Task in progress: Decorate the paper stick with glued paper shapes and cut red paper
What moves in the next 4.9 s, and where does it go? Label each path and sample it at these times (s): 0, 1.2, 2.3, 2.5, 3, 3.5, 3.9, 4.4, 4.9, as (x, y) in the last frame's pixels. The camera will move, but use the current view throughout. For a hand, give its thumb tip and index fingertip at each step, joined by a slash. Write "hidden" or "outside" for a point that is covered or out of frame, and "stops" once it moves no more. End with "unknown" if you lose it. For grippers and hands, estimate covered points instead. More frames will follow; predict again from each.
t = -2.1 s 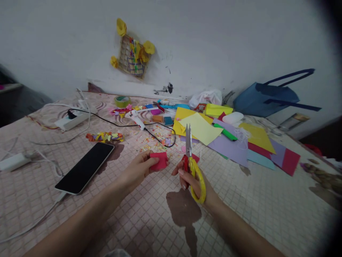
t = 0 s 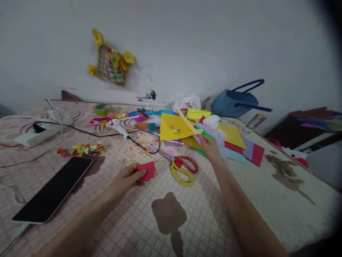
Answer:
scissors with red and yellow handles: (175, 162) (175, 162) (174, 164) (174, 164) (180, 155) (170, 163) (166, 171) (154, 186) (151, 189)
red paper square: (146, 171) (146, 171) (146, 172) (146, 172) (146, 171) (149, 176) (136, 161) (124, 152) (121, 150)
pale yellow paper sheet: (190, 126) (201, 126) (196, 139) stops
left hand: (149, 169)/(146, 173) (148, 170)/(145, 173) (149, 170)/(146, 174) (148, 170)/(147, 173) (147, 169)/(145, 173) (151, 173)/(148, 177) (138, 160)/(137, 164) (124, 150)/(127, 151) (121, 150)/(125, 149)
right hand: (200, 135)/(196, 135) (190, 146)/(190, 136) (178, 168)/(185, 167) (180, 168)/(186, 166) (179, 164)/(182, 160) (162, 172)/(167, 169) (167, 173)/(159, 178) (157, 190)/(154, 197) (157, 199)/(152, 198)

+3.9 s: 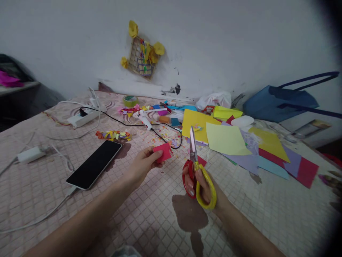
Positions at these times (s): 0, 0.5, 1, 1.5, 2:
scissors with red and yellow handles: (196, 168) (182, 180) (180, 183) (181, 180) hidden
red paper square: (162, 152) (152, 142) (150, 140) (156, 145) (155, 145)
left hand: (165, 152)/(162, 155) (153, 140)/(154, 141) (151, 139)/(153, 139) (157, 143)/(158, 145) (157, 144)/(158, 145)
right hand: (194, 171)/(183, 173) (183, 185)/(176, 191) (183, 194)/(175, 191) (186, 189)/(174, 189) unknown

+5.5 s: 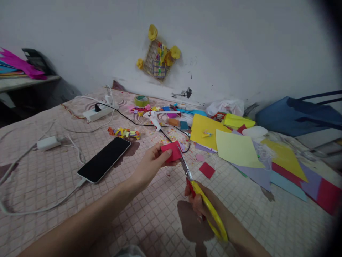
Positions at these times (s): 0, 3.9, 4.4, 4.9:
red paper square: (171, 152) (172, 172) stops
left hand: (174, 150)/(173, 151) (173, 172)/(169, 173) (176, 158)/(179, 159) (171, 155)/(172, 157)
right hand: (190, 194)/(186, 197) (216, 183)/(191, 204) (200, 192)/(183, 199) (198, 197)/(184, 199)

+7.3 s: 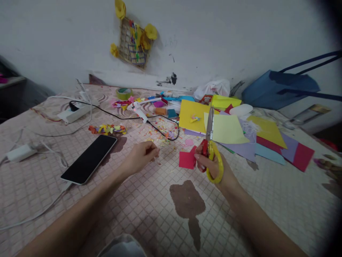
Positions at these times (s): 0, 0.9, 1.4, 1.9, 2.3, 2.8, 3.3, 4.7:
scissors with red and yellow handles: (209, 146) (215, 144) (214, 144) (214, 143) (216, 143) (212, 143) (208, 145) (198, 154)
red paper square: (186, 160) (191, 157) (191, 157) (191, 157) (193, 156) (190, 157) (187, 161) (174, 165)
left hand: (160, 150)/(156, 155) (157, 151)/(159, 150) (157, 155)/(155, 157) (171, 154)/(173, 152) (175, 143)/(179, 138) (150, 139)/(149, 136) (169, 151)/(166, 150) (174, 163)/(168, 167)
right hand: (195, 155)/(199, 152) (199, 152)/(203, 149) (198, 151)/(202, 151) (200, 151)/(203, 150) (201, 150)/(204, 149) (199, 151)/(202, 150) (195, 154)/(198, 153) (186, 166)/(188, 162)

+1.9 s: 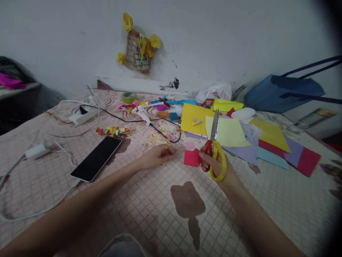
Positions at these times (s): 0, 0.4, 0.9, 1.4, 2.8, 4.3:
scissors with red and yellow handles: (213, 146) (215, 145) (212, 146) (207, 147) (198, 155) (204, 155)
red paper square: (191, 158) (193, 158) (191, 159) (187, 162) (175, 165) (170, 162)
left hand: (172, 155)/(175, 153) (176, 145)/(180, 141) (153, 141)/(152, 138) (171, 153)/(167, 151) (175, 163)/(169, 167) (172, 161)/(166, 164)
right hand: (200, 153)/(203, 152) (201, 152)/(204, 151) (199, 152)/(202, 152) (195, 156)/(198, 155) (186, 167)/(188, 164) (205, 160)/(207, 152)

